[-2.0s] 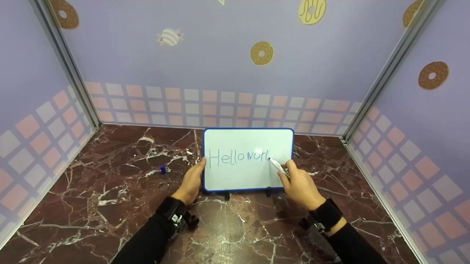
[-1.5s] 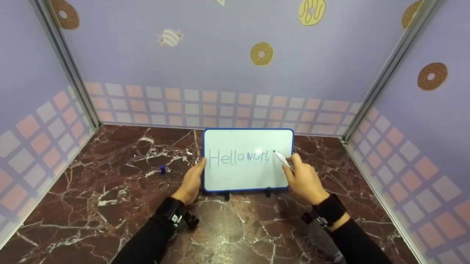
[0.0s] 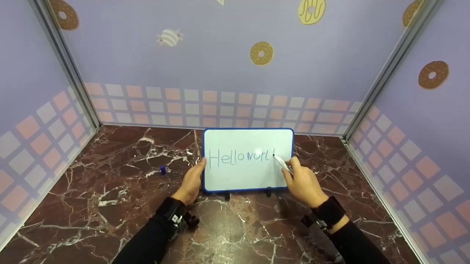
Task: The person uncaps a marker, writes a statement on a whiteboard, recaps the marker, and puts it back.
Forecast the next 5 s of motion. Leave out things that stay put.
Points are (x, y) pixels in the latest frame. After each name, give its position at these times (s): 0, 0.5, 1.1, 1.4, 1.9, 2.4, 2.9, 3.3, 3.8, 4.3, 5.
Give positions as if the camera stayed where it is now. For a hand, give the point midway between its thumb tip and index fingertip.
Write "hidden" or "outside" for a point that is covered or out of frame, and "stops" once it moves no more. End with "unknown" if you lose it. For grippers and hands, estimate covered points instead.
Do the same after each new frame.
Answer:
white whiteboard marker: (283, 164) (283, 170) (281, 169) (281, 166) (283, 165) (284, 167) (285, 169) (286, 168) (288, 164) (291, 156) (291, 157)
right hand: (282, 164) (281, 168) (280, 168) (279, 166) (281, 164) (282, 167) (283, 167) (284, 168) (287, 163) (290, 156) (289, 156)

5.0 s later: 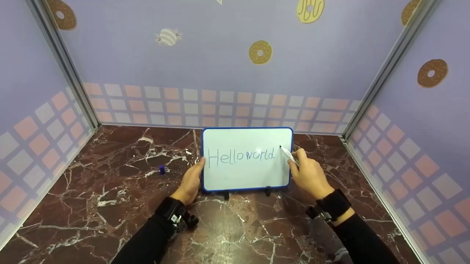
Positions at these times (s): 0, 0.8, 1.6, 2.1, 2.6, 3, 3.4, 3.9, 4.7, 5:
white whiteboard marker: (290, 156) (289, 165) (290, 167) (289, 168) (289, 168) (289, 168) (289, 168) (289, 167) (283, 165) (279, 165)
left hand: (207, 157) (207, 157) (207, 157) (207, 157) (207, 157) (207, 157) (207, 157) (206, 156) (159, 139) (160, 153)
right hand: (288, 155) (287, 164) (288, 166) (287, 167) (287, 167) (287, 167) (287, 167) (286, 166) (281, 164) (277, 165)

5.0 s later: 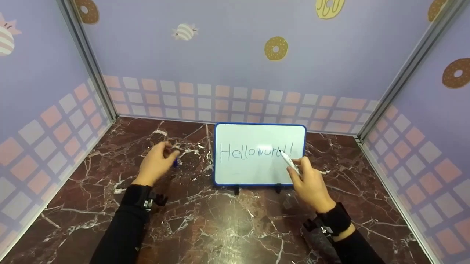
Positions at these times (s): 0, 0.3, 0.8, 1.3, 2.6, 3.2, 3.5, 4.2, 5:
white whiteboard marker: (290, 162) (288, 164) (288, 164) (289, 164) (280, 175) (274, 179) (274, 179) (274, 183) (276, 187)
blue marker cap: (175, 163) (175, 161) (174, 159) (194, 145) (246, 160) (251, 165) (251, 164) (255, 169) (256, 176)
left hand: (174, 146) (176, 154) (176, 157) (193, 139) (242, 156) (247, 161) (247, 161) (251, 165) (255, 177)
right hand: (288, 162) (286, 164) (286, 165) (288, 164) (277, 175) (271, 179) (271, 179) (268, 182) (268, 185)

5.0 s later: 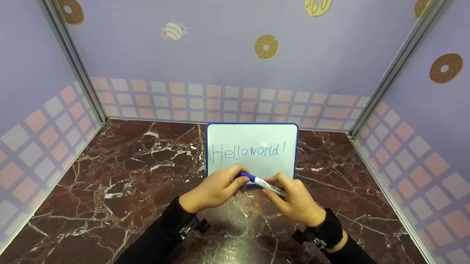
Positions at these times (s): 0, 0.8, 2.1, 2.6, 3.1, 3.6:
white whiteboard marker: (269, 186) (270, 190) (278, 170) (317, 155) (323, 164) (321, 172)
blue marker cap: (248, 177) (250, 182) (262, 160) (304, 143) (312, 155) (310, 163)
left hand: (247, 177) (249, 183) (230, 164) (206, 147) (184, 145) (179, 150)
right hand: (261, 185) (262, 191) (275, 170) (313, 153) (319, 162) (317, 168)

